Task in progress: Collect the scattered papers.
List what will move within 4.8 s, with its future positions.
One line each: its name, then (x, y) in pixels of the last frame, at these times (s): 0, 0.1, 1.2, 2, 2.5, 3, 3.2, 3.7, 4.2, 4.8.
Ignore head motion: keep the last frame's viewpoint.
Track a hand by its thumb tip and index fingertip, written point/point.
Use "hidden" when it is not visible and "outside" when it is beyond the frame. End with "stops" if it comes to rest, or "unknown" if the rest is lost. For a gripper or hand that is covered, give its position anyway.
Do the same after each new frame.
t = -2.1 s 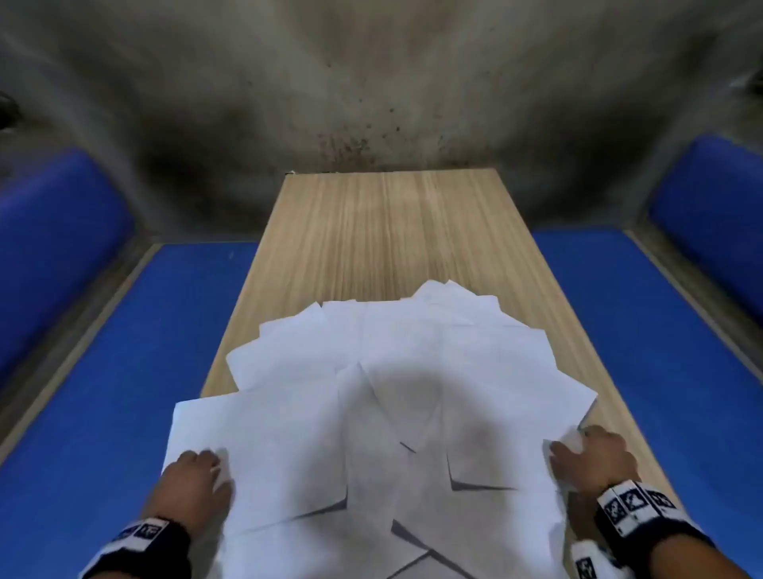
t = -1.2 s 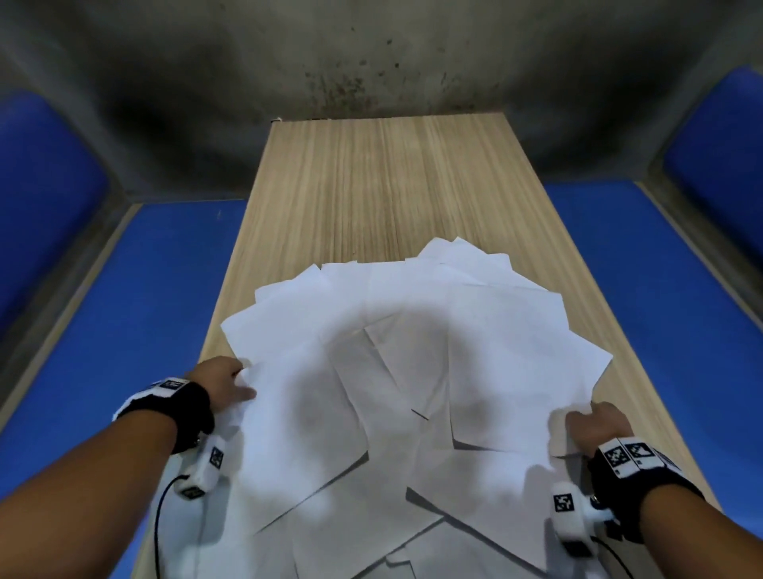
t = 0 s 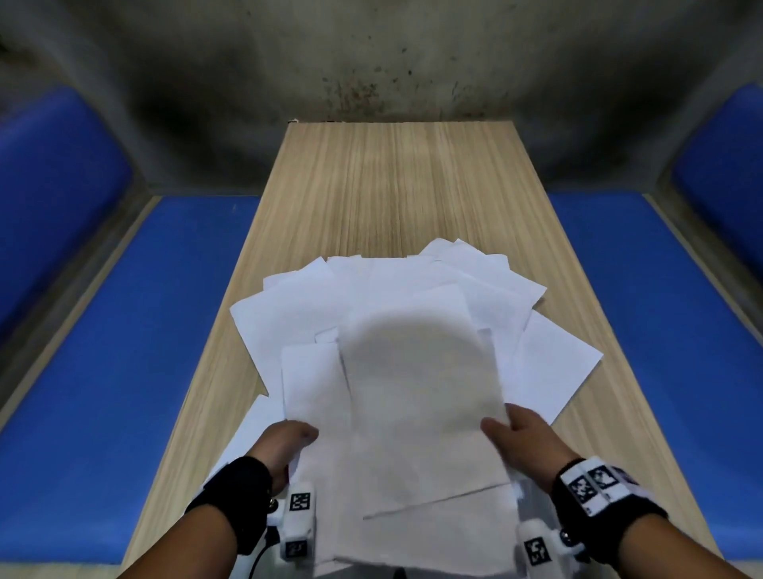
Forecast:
stack of white paper sheets: (405, 430) (391, 438) (390, 417) (406, 410) (393, 428) (392, 439) (394, 425) (379, 426) (383, 429) (346, 435)
left hand: (320, 431)/(322, 432) (323, 411)/(326, 415) (314, 449)/(312, 452) (310, 443)/(320, 448) (312, 459)/(319, 460) (315, 462)/(318, 459) (311, 461)/(318, 465) (310, 465)/(317, 470) (289, 442)/(294, 432) (302, 446)/(306, 442)
right hand: (485, 421)/(478, 421) (458, 436)/(450, 431) (496, 340)/(491, 338) (484, 331)/(485, 334) (481, 385)/(482, 400) (475, 449)/(470, 450) (484, 427)/(481, 428) (456, 385)/(460, 396) (469, 389)/(466, 385) (489, 392)/(511, 401)

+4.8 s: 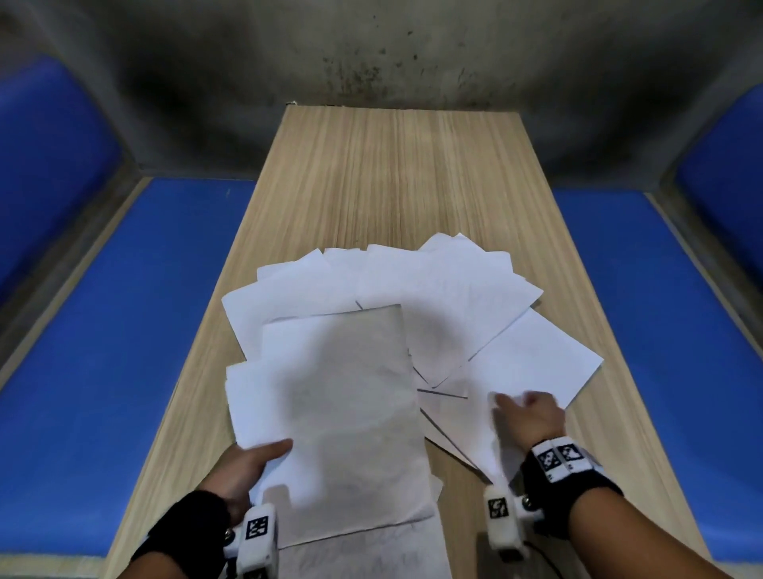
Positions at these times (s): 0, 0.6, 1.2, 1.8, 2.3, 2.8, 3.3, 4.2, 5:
stack of white paper sheets: (340, 436) (333, 439) (336, 444) (339, 454) (352, 441) (345, 439) (347, 430) (367, 438) (359, 427)
left hand: (294, 447)/(298, 442) (287, 449)/(281, 461) (287, 453)/(282, 459) (290, 459)/(294, 455) (258, 399)/(304, 411) (297, 451)/(291, 440) (295, 453)/(293, 438) (283, 406)/(310, 416) (312, 442)/(308, 436)
right hand: (488, 395)/(509, 404) (438, 366)/(449, 355) (522, 395)/(531, 405) (523, 347)/(520, 317) (422, 465)/(411, 437) (464, 381)/(471, 394) (480, 338)/(486, 349) (442, 414)/(443, 403) (439, 337)/(442, 334)

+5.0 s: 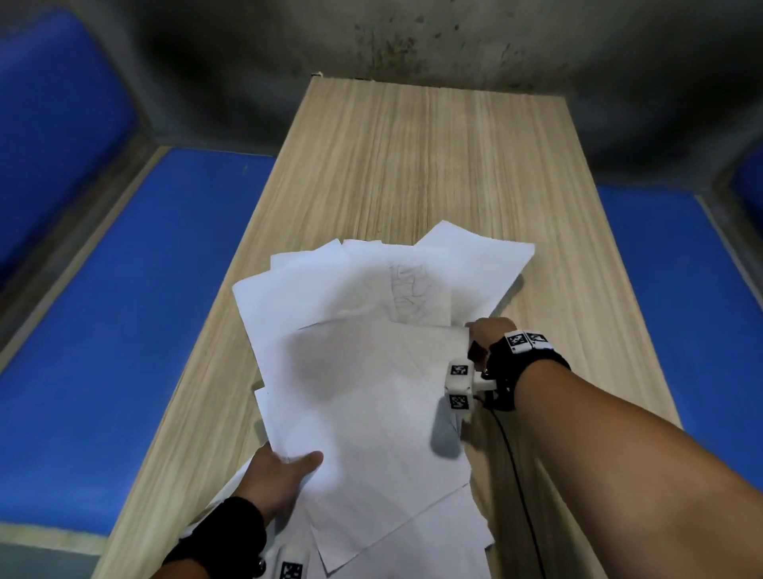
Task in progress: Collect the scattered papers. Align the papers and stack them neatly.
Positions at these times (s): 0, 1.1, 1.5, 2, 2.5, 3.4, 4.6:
stack of white paper sheets: (372, 442) (366, 445) (378, 477) (260, 341) (148, 304) (315, 482) (328, 460)
left hand: (321, 454)/(317, 447) (317, 462)/(318, 442) (303, 417)/(322, 407) (204, 381)/(211, 375) (72, 361)/(96, 354) (262, 491)/(258, 487) (273, 480)/(271, 474)
right hand: (464, 348)/(468, 344) (605, 290)/(600, 318) (453, 462)/(453, 469) (433, 463)/(445, 486) (398, 576)/(388, 473) (583, 356)/(567, 344) (399, 259)/(398, 257)

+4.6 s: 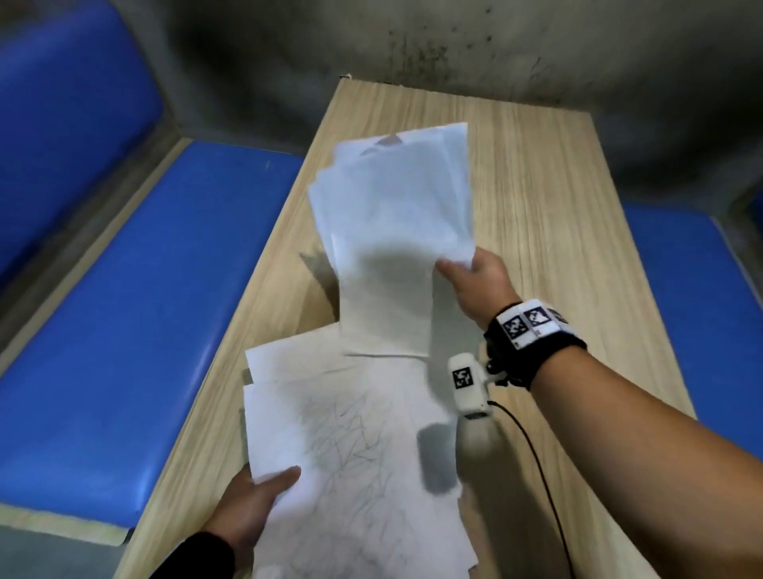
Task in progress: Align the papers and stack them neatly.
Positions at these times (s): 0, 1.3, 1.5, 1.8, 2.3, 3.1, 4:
stack of white paper sheets: (355, 460) (392, 454) (396, 446) (402, 441) (403, 427) (419, 458) (593, 121)
left hand: (301, 476)/(298, 470) (314, 389)/(315, 385) (316, 360)/(328, 358) (326, 360)/(343, 361) (345, 328)/(350, 343) (362, 494)/(364, 489) (463, 233)/(489, 267)
right hand: (439, 263)/(436, 261) (488, 408)/(481, 429) (484, 388)/(481, 405) (485, 380)/(475, 401) (485, 332)/(483, 358) (480, 502)/(486, 509) (682, 263)/(657, 319)

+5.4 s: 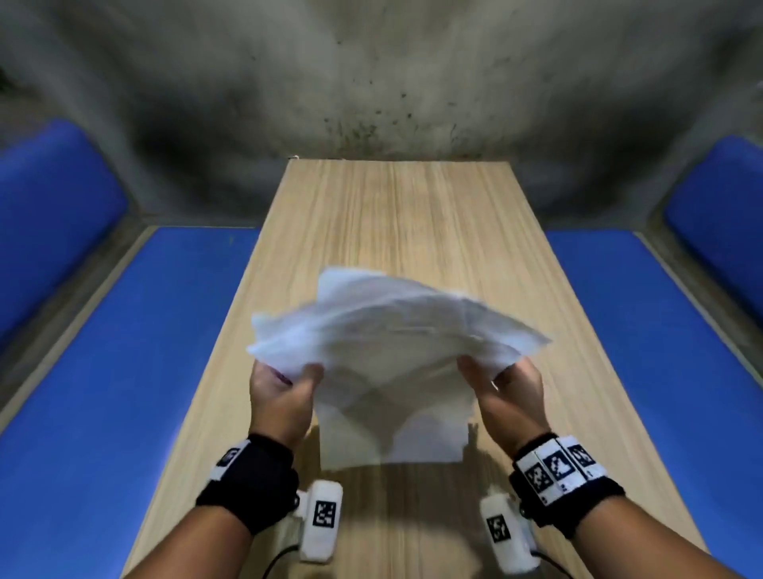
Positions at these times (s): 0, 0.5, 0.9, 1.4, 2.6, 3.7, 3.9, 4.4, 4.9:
stack of white paper sheets: (393, 364) (390, 367) (395, 503) (416, 226) (357, 360) (407, 385) (404, 379) (410, 396) (412, 364)
left hand: (324, 360)/(319, 343) (319, 337)/(320, 315) (354, 492)/(345, 456) (329, 323)/(341, 340) (343, 399)/(341, 407) (314, 390)/(306, 382) (301, 392)/(303, 384) (296, 400)/(309, 385) (309, 363)/(307, 356)
right hand: (463, 357)/(466, 353) (457, 324)/(454, 319) (449, 485)/(442, 482) (481, 312)/(476, 310) (432, 409)/(429, 400) (496, 391)/(494, 379) (497, 385)/(494, 381) (511, 387)/(508, 391) (512, 368)/(507, 373)

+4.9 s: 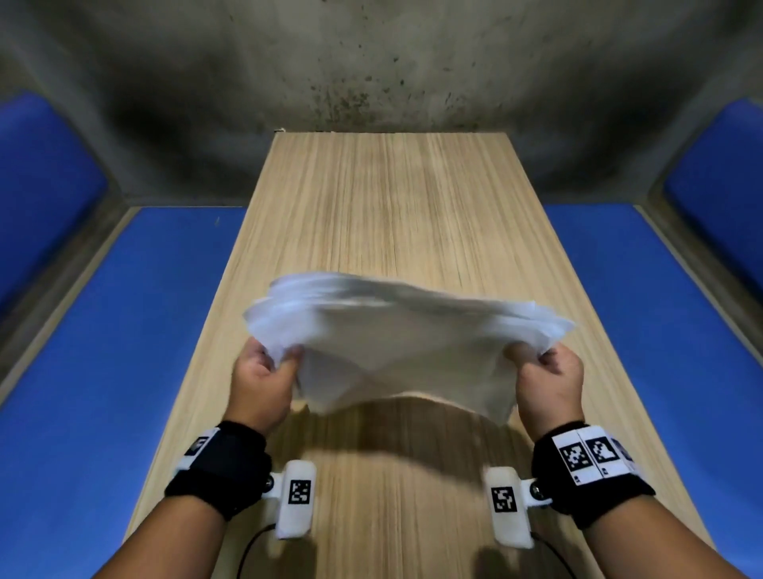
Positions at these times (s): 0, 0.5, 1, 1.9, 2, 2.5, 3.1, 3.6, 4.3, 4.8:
stack of white paper sheets: (405, 346) (393, 342) (397, 336) (387, 396) (394, 393) (415, 331) (386, 284) (390, 354) (393, 335) (394, 336)
left hand: (297, 348)/(295, 341) (297, 354)/(300, 335) (308, 359)/(313, 339) (282, 391)/(277, 391) (292, 407)/(299, 405) (347, 354)/(332, 322) (322, 319)/(328, 297) (326, 351)/(324, 343) (323, 334)/(323, 320) (336, 385)/(348, 364)
right hand: (510, 349)/(506, 354) (489, 341)/(482, 343) (481, 345)/(476, 342) (489, 375)/(484, 359) (477, 384)/(478, 369) (452, 273)/(471, 277) (455, 319)/(450, 310) (458, 345)/(458, 326) (465, 328)/(459, 320) (465, 350)/(456, 344)

